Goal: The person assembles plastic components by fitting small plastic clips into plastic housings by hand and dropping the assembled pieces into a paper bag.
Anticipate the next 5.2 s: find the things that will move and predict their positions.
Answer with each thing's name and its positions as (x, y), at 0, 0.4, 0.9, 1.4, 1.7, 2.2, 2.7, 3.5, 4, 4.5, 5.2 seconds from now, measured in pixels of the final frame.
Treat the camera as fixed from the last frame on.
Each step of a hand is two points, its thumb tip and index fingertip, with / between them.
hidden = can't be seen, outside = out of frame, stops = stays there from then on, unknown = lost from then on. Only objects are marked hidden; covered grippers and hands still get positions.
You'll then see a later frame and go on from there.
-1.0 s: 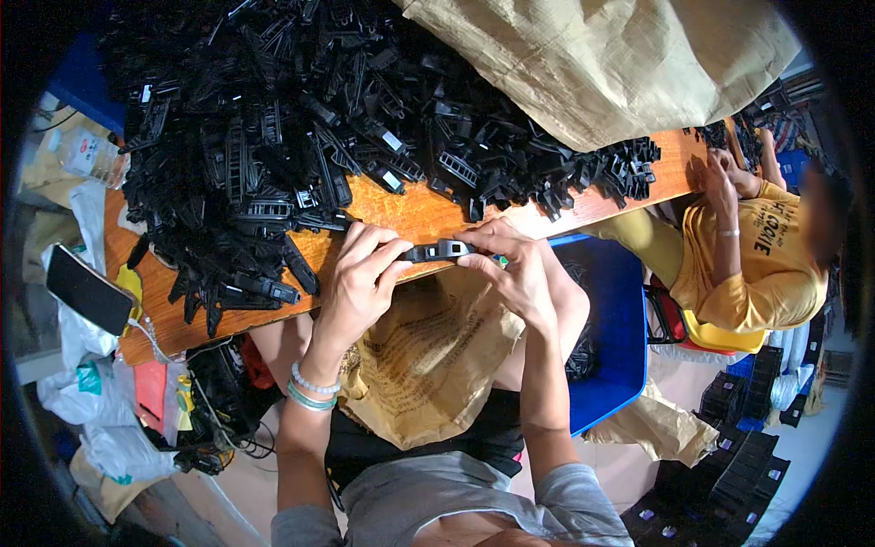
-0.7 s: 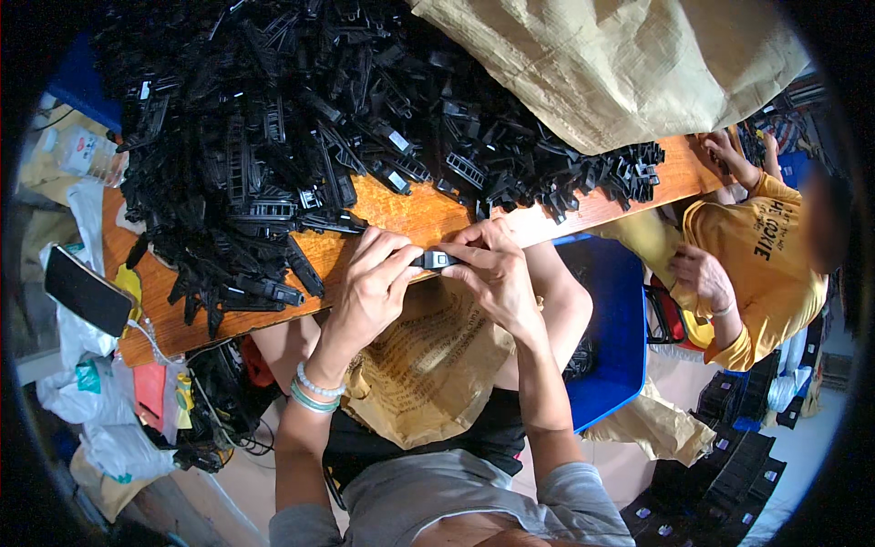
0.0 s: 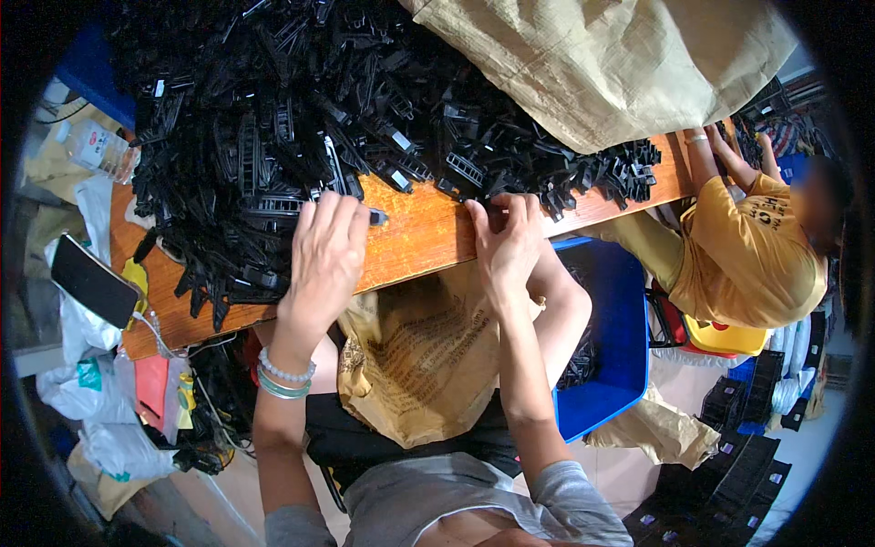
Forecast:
black plastic housing: (361, 216) (399, 243) (417, 249) (422, 246) (421, 248) (411, 311) hidden hidden hidden hidden hidden
small black plastic clip: (496, 216) (479, 214) (505, 222) (452, 240) (450, 248) (434, 304) hidden hidden hidden hidden hidden
black plastic housing: (334, 167) (334, 167) (334, 167) (334, 167) (334, 167) (334, 167) (330, 170) (395, 242) (387, 237) (393, 239) hidden
small black plastic clip: hidden (447, 193) (447, 193) (447, 193) (447, 193) (447, 193) (442, 202) (437, 237) (407, 238) (413, 240) hidden
left hand: (356, 231)/(362, 209) (407, 263)/(407, 247) (404, 254)/(410, 237) (404, 256)/(409, 232) (407, 255)/(410, 232) (398, 243)/(378, 219) (351, 197)/(333, 197) (395, 254)/(394, 223) (371, 253)/(375, 223) (373, 254)/(377, 222) (355, 217)/(369, 195)
right hand: (475, 205)/(496, 201) (475, 221)/(491, 207) (518, 224)/(510, 211) (460, 243)/(451, 225) (457, 258)/(455, 240) (446, 294)/(442, 274) (441, 210)/(451, 202) (437, 248)/(445, 228) (417, 258)/(422, 233) (427, 258)/(428, 235) (501, 226)/(515, 210)

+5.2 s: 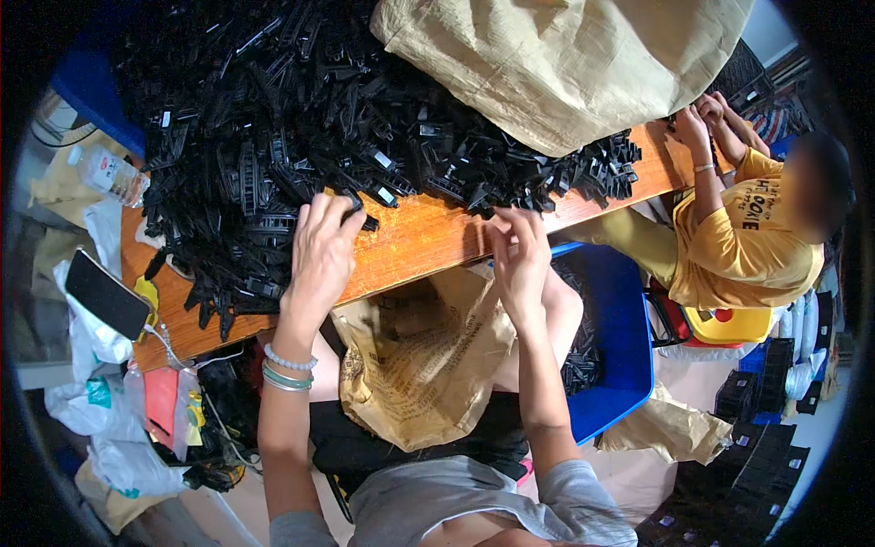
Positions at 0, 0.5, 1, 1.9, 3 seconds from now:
black plastic housing: (354, 211) (395, 235) (402, 254) (400, 254) (393, 303)
small black plastic clip: (484, 211) (467, 223) (466, 216) (469, 238) (419, 299)
black ribbed plastic housing: (446, 187) (446, 187) (440, 191) (442, 207) (428, 199)
left hand: (347, 233)/(358, 212) (393, 220)/(391, 217) (390, 260)/(387, 242) (386, 262)/(388, 242) (379, 305)/(373, 279)
right hand: (483, 233)/(495, 217) (466, 230)/(476, 214) (467, 224)/(469, 203) (465, 251)/(471, 225) (439, 305)/(425, 284)

